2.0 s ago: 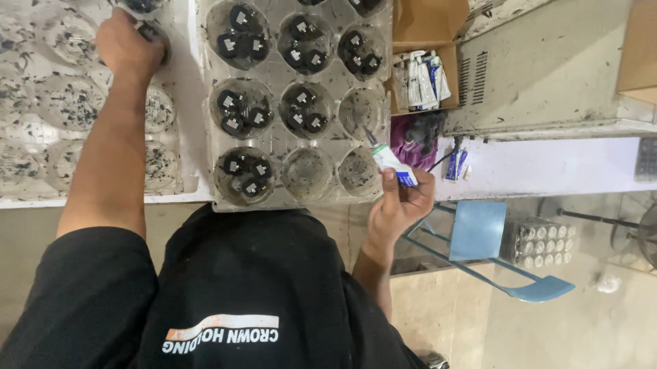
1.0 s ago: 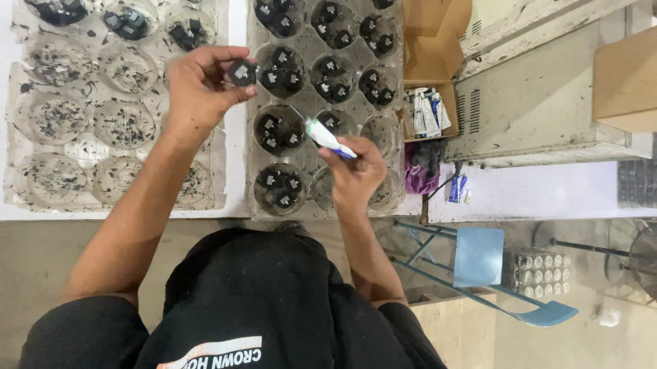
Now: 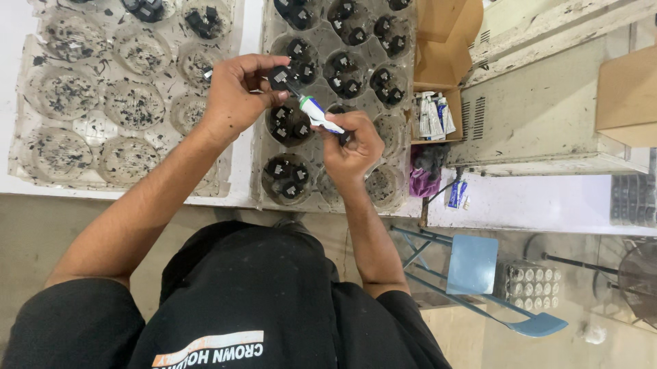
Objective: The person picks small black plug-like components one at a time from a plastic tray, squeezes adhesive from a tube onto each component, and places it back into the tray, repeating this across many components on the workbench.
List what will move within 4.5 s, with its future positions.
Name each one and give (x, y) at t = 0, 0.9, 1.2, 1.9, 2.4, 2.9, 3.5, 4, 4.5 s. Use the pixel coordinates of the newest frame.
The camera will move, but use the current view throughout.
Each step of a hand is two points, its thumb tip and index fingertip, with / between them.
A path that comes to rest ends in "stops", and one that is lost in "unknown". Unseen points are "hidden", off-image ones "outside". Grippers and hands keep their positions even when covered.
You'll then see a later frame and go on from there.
white and blue adhesive tube: (318, 116) (319, 121) (325, 116) (327, 119) (330, 120) (423, 140) (449, 140) (433, 141) (387, 152)
small black plug component: (280, 78) (283, 85) (287, 88) (292, 102) (291, 100) (321, 134) (332, 170) stops
left hand: (285, 99)/(289, 63) (286, 102)/(291, 72) (288, 99)/(293, 77) (285, 103)/(297, 101) (284, 96)/(301, 95) (328, 146)/(326, 125) (336, 181)/(344, 160) (230, 63)/(219, 48) (226, 65)/(203, 61)
right hand: (323, 124)/(332, 119) (323, 127)/(332, 124) (326, 124)/(338, 120) (330, 124)/(341, 121) (332, 124)/(344, 121) (417, 147)/(438, 146) (446, 146)/(463, 145) (431, 145)/(444, 143) (396, 156)/(404, 148)

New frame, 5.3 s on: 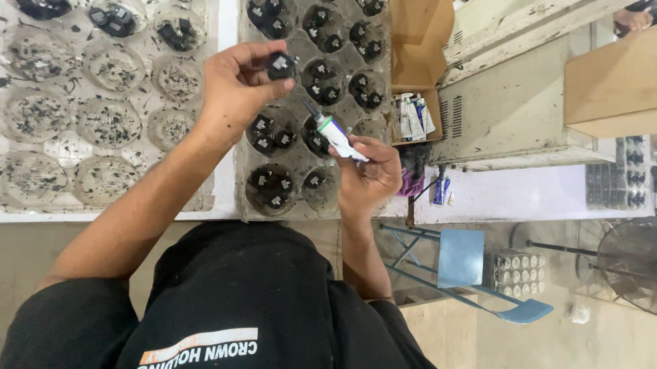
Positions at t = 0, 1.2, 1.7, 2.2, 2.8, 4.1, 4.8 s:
white and blue adhesive tube: (339, 139) (330, 162) (327, 163) (334, 152) (334, 152) (425, 222) (478, 226)
small black plug component: (279, 66) (289, 115) (285, 114) (287, 117) (291, 124) (319, 205) (337, 210)
dark grey rag: (415, 158) (415, 158) (415, 158) (415, 158) (415, 158) (415, 158) (433, 163)
left hand: (292, 83)/(285, 45) (293, 136)/(295, 98) (292, 134)/(290, 98) (289, 131)/(292, 106) (288, 132)/(296, 116) (310, 212)/(322, 200) (421, 175)/(422, 161)
right hand: (337, 149)/(362, 147) (334, 165)/(353, 168) (327, 167)/(349, 169) (334, 161)/(362, 155) (330, 157)/(357, 159) (420, 227)/(443, 236) (477, 228)/(490, 234)

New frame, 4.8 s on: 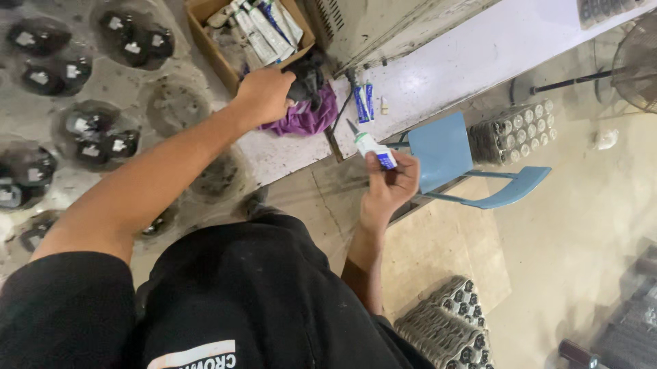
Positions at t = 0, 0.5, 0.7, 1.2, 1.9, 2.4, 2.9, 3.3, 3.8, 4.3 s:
white and blue adhesive tube: (374, 150) (371, 124) (359, 112) (355, 101) (336, 103) (327, 98) (315, 109) (315, 113) stops
dark grey rag: (304, 80) (331, 71) (333, 74) (321, 86) (317, 105) (310, 96) (304, 89) (301, 96) (297, 99) (287, 107)
left hand: (295, 104)/(289, 83) (316, 89)/(312, 82) (319, 93)/(312, 87) (303, 93)/(310, 92) (304, 95)/(305, 84) (300, 96)/(311, 87) (297, 82)/(299, 76) (294, 84)/(296, 80) (289, 88)/(291, 87) (287, 87)/(291, 85)
right hand: (372, 155)/(392, 154) (366, 127)/(380, 123) (358, 116)/(371, 111) (357, 104)/(368, 96) (337, 108)/(352, 100) (343, 88)/(319, 90) (321, 128)/(317, 119) (319, 128)/(313, 130) (317, 131)/(311, 138) (312, 131)/(310, 136)

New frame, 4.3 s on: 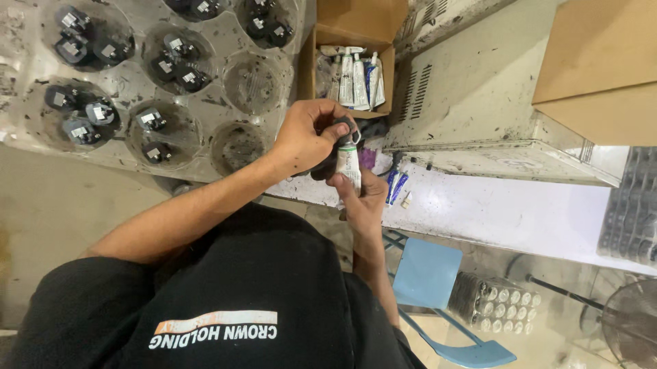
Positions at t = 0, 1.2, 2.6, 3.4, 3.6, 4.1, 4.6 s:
white and blue adhesive tube: (348, 166) (347, 161) (345, 168) (340, 171) (338, 173) (342, 176) (327, 185)
dark grey rag: (335, 141) (340, 129) (343, 139) (333, 152) (331, 151) (337, 157) (325, 165)
left hand: (343, 128)/(348, 129) (342, 124)/(348, 123) (344, 134)/(347, 132) (343, 133)/(346, 133) (340, 136)/(342, 137) (342, 145)/(343, 143) (325, 144)/(328, 146)
right hand: (338, 174)/(333, 177) (343, 184)/(335, 181) (344, 180)/(333, 181) (335, 180)/(327, 188) (350, 183)/(326, 182) (328, 187)/(325, 187) (321, 204)/(315, 197)

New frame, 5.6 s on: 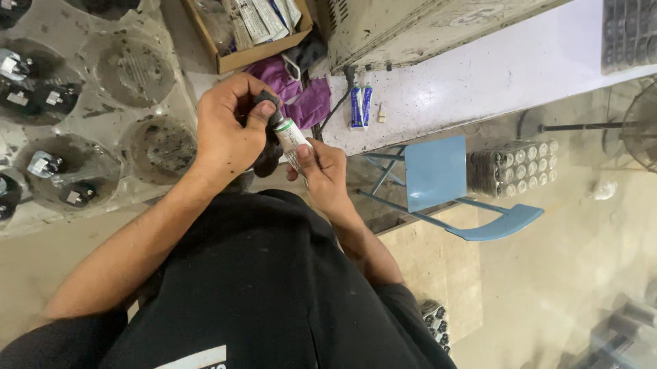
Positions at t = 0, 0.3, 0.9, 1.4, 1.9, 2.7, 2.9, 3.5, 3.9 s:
white and blue adhesive tube: (294, 142) (288, 143) (292, 131) (294, 121) (302, 132) (365, 133) (368, 131) (357, 120) (343, 87)
dark grey rag: (267, 125) (254, 127) (265, 117) (269, 122) (270, 123) (305, 65) stops
left hand: (268, 103)/(269, 102) (256, 87)/(258, 89) (251, 97)/(251, 97) (258, 110)/(253, 114) (259, 114)/(259, 115) (311, 95)/(304, 56) (294, 104)/(288, 86) (287, 84)/(285, 87) (312, 112)/(295, 73)
right hand: (300, 145)/(285, 154) (289, 187)/(295, 142) (293, 151)/(306, 140) (311, 122)/(304, 113) (306, 136)/(320, 124) (374, 141)/(369, 140) (377, 139)/(372, 137) (369, 127)/(361, 130) (355, 98)/(351, 100)

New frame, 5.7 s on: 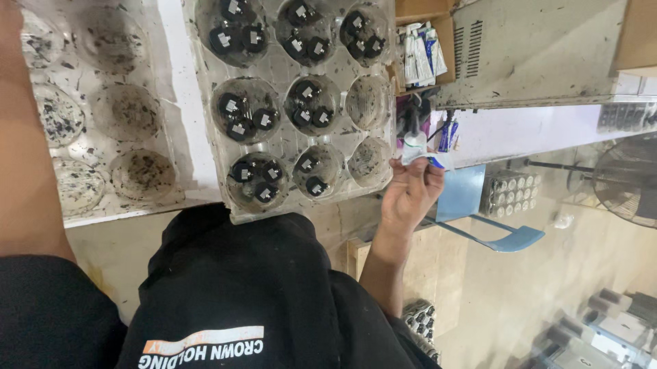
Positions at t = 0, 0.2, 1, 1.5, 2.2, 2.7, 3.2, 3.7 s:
white and blue adhesive tube: (417, 150) (372, 148) (341, 152) (333, 159) (327, 163) (357, 161) (345, 173) (341, 176)
small black plug component: hidden (97, 3) (270, 102) (272, 111) (268, 110) (282, 121) (291, 136) (293, 139)
right hand: (423, 160)/(427, 158) (373, 155)/(382, 148) (344, 155)/(363, 151) (332, 160)/(353, 159) (325, 163)/(346, 167) (352, 161)/(379, 159) (336, 172)/(365, 172) (341, 173)/(360, 181)

